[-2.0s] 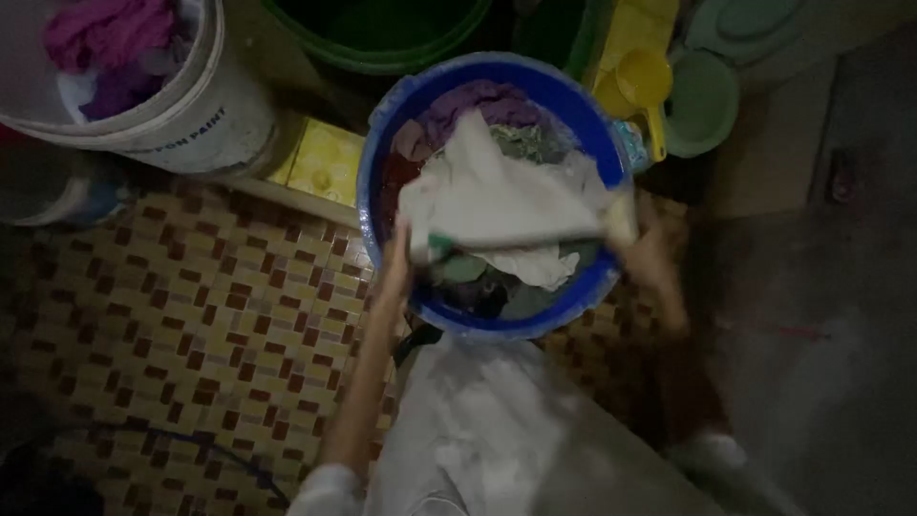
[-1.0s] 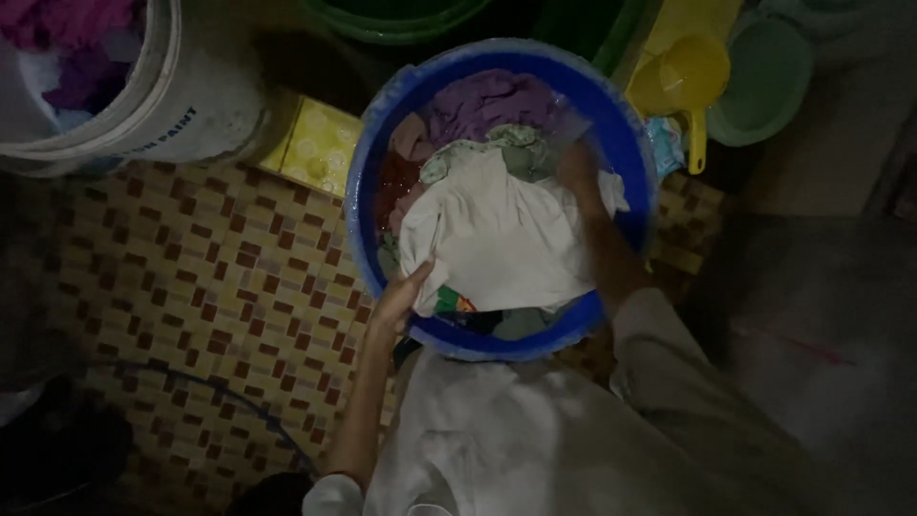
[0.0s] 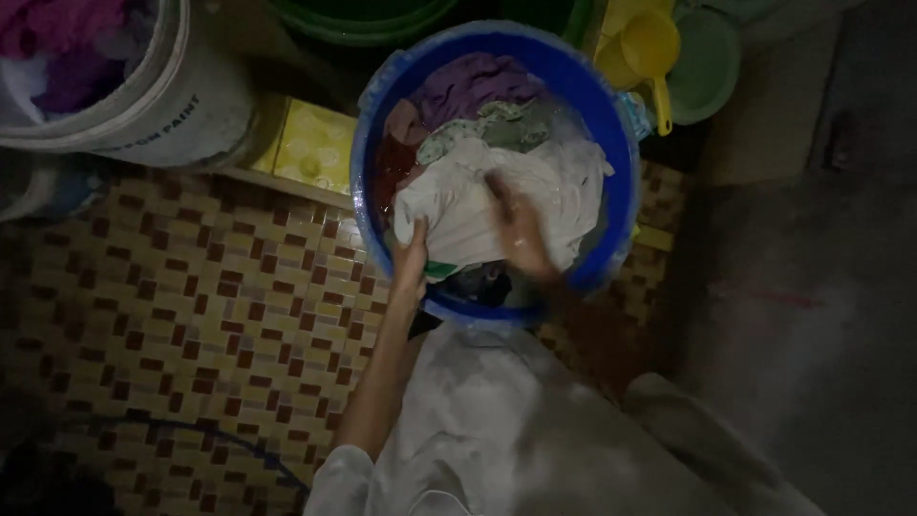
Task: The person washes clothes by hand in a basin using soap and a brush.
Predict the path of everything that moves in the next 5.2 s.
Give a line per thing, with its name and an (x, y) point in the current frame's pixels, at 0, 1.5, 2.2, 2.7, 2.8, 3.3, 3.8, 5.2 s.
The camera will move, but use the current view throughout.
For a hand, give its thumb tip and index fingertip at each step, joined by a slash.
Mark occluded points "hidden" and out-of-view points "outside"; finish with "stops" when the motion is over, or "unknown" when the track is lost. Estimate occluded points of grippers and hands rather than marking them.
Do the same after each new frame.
white garment with green print: (494, 204) (493, 193) (472, 195) (474, 193) (472, 189) (471, 196) (478, 194) (478, 205)
wooden scrub brush: (497, 193) (468, 187) (504, 180) (512, 164) (554, 145) (466, 157) (554, 129) (520, 160)
left hand: (424, 215)/(411, 203) (390, 208)/(403, 217) (354, 216)/(366, 219) (361, 211)/(374, 206) (367, 213)/(374, 208) (393, 224)/(376, 212) (430, 206)/(425, 203) (445, 218)/(446, 211)
right hand: (493, 199)/(491, 177) (470, 200)/(469, 181) (491, 191)/(493, 168) (508, 171)/(503, 156) (548, 152)/(561, 121) (456, 183)/(469, 139) (536, 152)/(550, 121) (520, 151)/(528, 128)

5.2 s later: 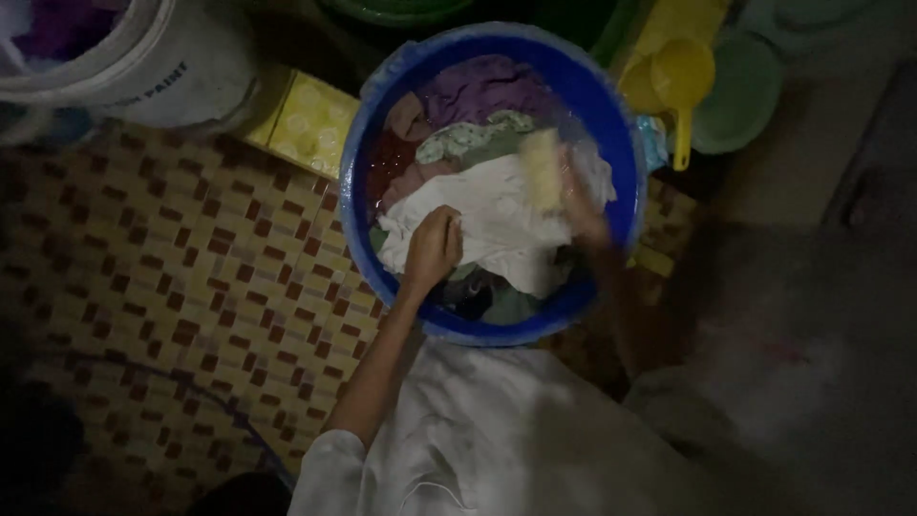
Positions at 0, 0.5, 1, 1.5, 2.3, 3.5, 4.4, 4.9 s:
white garment with green print: (491, 215) (506, 210) (511, 210) (519, 207) (524, 207) (506, 214) (516, 211) (506, 213)
wooden scrub brush: (543, 171) (521, 195) (478, 212) (454, 228) (461, 225) (501, 194) (457, 219) (454, 225)
left hand: (456, 223)/(458, 215) (443, 220)/(449, 228) (441, 227)/(445, 232) (431, 229)/(438, 230) (431, 222)/(441, 232) (424, 228)/(437, 221) (417, 226)/(421, 215) (404, 233)/(410, 225)
right hand: (544, 163)/(557, 138) (517, 206)/(534, 180) (491, 220)/(502, 200) (462, 236)/(470, 204) (471, 236)/(473, 205) (501, 208)/(505, 183) (456, 235)/(462, 203) (448, 233)/(448, 216)

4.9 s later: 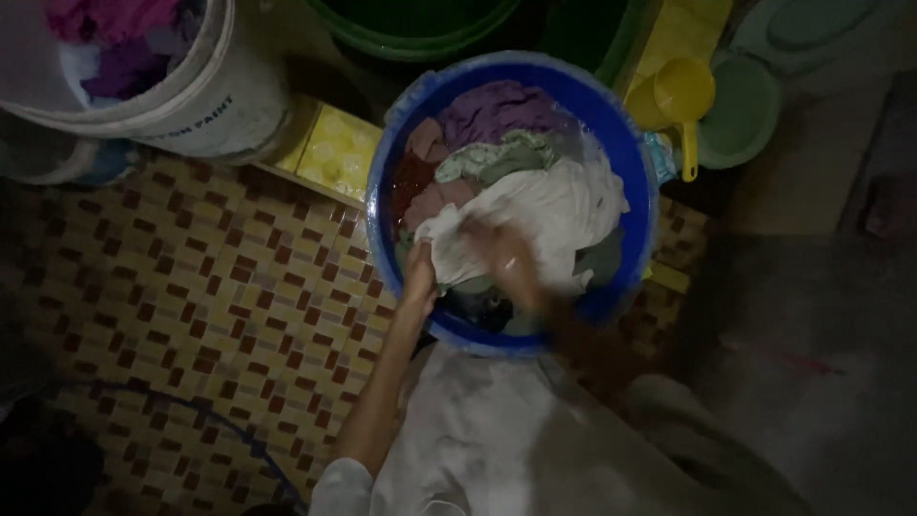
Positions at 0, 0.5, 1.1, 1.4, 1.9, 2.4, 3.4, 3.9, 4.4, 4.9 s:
wooden scrub brush: (474, 234) (512, 205) (547, 204) (618, 199) (570, 140) (585, 151) (519, 191) (480, 221) (470, 229) (511, 217)
left hand: (425, 244)/(430, 238) (425, 243)/(433, 236) (449, 250)/(440, 238) (480, 272)/(478, 249) (476, 216)/(468, 205) (459, 214)/(465, 217) (446, 225)/(447, 222) (451, 228)/(454, 222) (442, 230)/(447, 231) (451, 242)/(451, 266)
right hand: (469, 240)/(468, 225) (499, 210)/(508, 186) (534, 221)/(546, 201) (604, 224)/(615, 195) (565, 148)/(574, 130) (595, 141)/(588, 140) (510, 203)/(519, 171) (495, 220)/(502, 216) (487, 238)/(484, 215) (498, 239)/(496, 207)

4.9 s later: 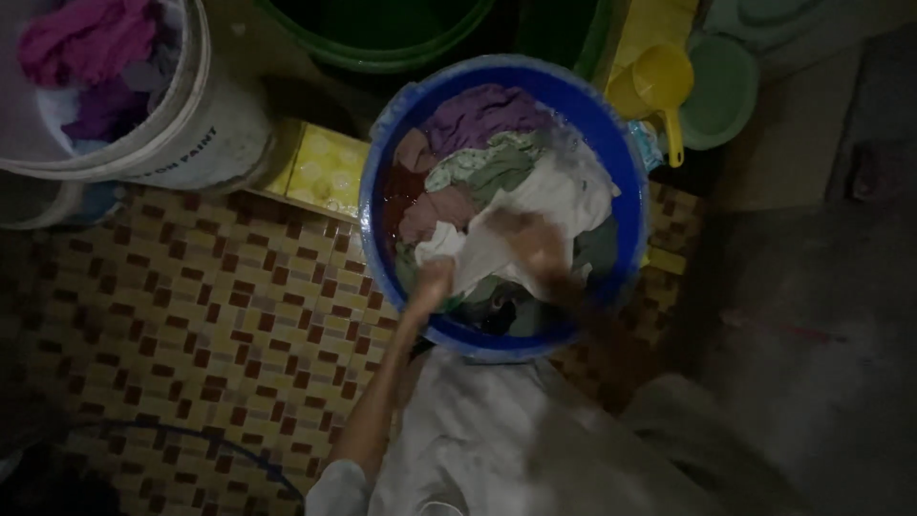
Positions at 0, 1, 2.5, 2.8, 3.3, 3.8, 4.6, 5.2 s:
white garment with green print: (523, 229) (511, 230) (501, 228) (493, 242) (506, 240) (553, 231) (482, 216) (487, 199)
wooden scrub brush: (502, 224) (573, 178) (482, 238) (516, 222) (597, 208) (737, 156) (554, 203) (568, 129)
left hand: (444, 252)/(445, 276) (421, 246)/(421, 267) (476, 296)/(476, 274) (496, 329)/(504, 297) (455, 309)/(449, 275) (491, 277)/(489, 281) (421, 239)/(402, 222) (433, 221)/(407, 201)
right hand: (490, 246)/(485, 215) (555, 183)/(571, 162) (483, 264)/(482, 220) (502, 253)/(511, 221) (571, 230)/(582, 217) (692, 173)/(693, 158) (549, 229)/(562, 189) (550, 137)/(575, 120)

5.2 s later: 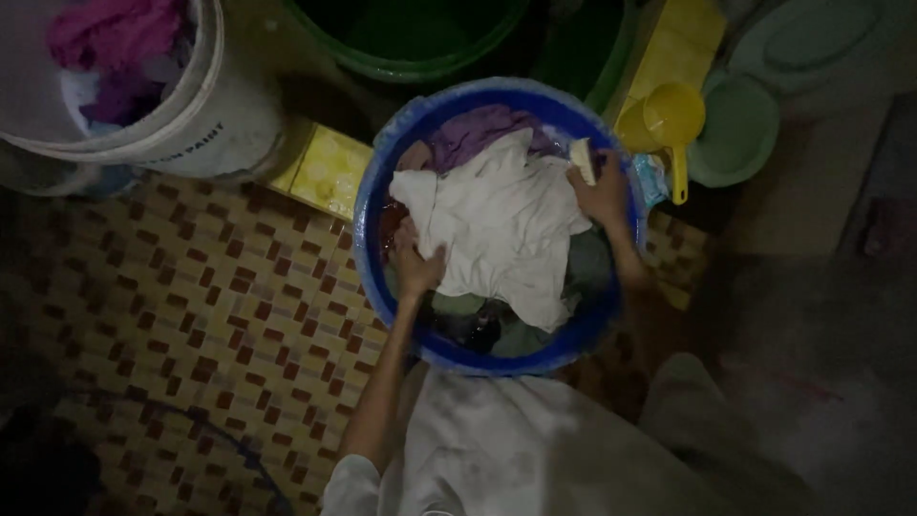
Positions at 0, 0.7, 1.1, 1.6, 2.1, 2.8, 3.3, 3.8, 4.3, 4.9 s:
white garment with green print: (499, 225) (496, 223) (488, 243) (472, 246) (478, 248) (471, 250) (469, 243) (473, 247) (477, 240) (478, 223)
wooden scrub brush: (586, 162) (587, 178) (499, 222) (511, 218) (531, 202) (529, 207) (572, 204) (569, 232) (561, 242) (558, 172)
left hand: (442, 243)/(418, 220) (454, 228)/(462, 221) (414, 249)/(422, 241) (393, 264)/(408, 261) (396, 282)/(415, 283) (375, 279)/(394, 278) (361, 272)/(369, 271) (413, 317)/(407, 272) (431, 311)/(412, 271) (428, 252)/(428, 248)
right hand: (567, 169)/(595, 153) (540, 203)/(555, 160) (498, 238)/(495, 207) (499, 230)/(486, 216) (529, 211)/(527, 187) (523, 220)/(521, 196) (555, 217)/(582, 191) (555, 249)/(565, 222) (557, 266)/(561, 236) (551, 185)/(572, 156)

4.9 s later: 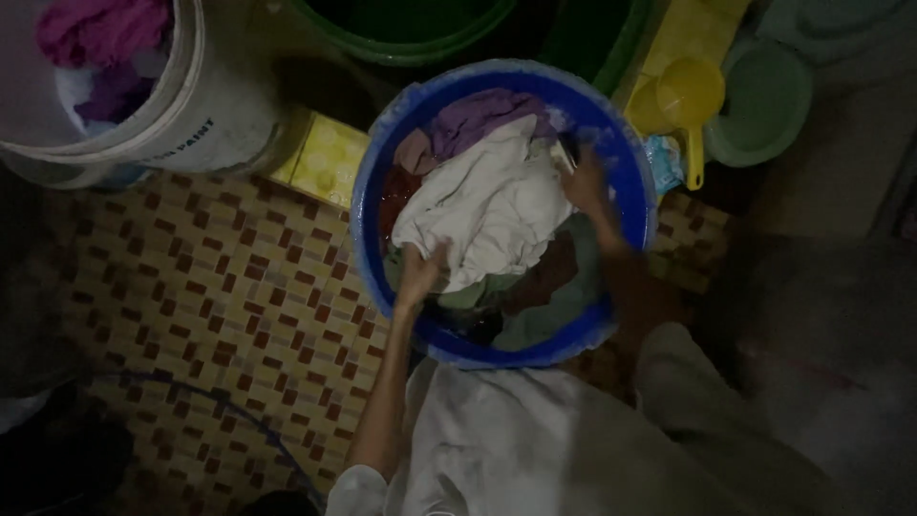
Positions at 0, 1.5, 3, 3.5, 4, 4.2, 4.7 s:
white garment with green print: (484, 208) (475, 215) (475, 221) (479, 214) (504, 270) (501, 231) (493, 242)
wooden scrub brush: (566, 153) (554, 189) (566, 186) (526, 229) (643, 261) (598, 166) (564, 164)
left hand: (434, 238)/(434, 234) (407, 240)/(420, 228) (401, 266)/(406, 248) (426, 283)/(429, 269) (452, 320)/(464, 307) (442, 242)/(443, 228) (511, 331)/(479, 334)
right hand: (560, 167)/(581, 136) (548, 190)/(560, 169) (552, 198)/(567, 183) (518, 245)/(526, 222) (639, 295)/(634, 248) (582, 187)/(615, 153) (555, 178)/(578, 158)

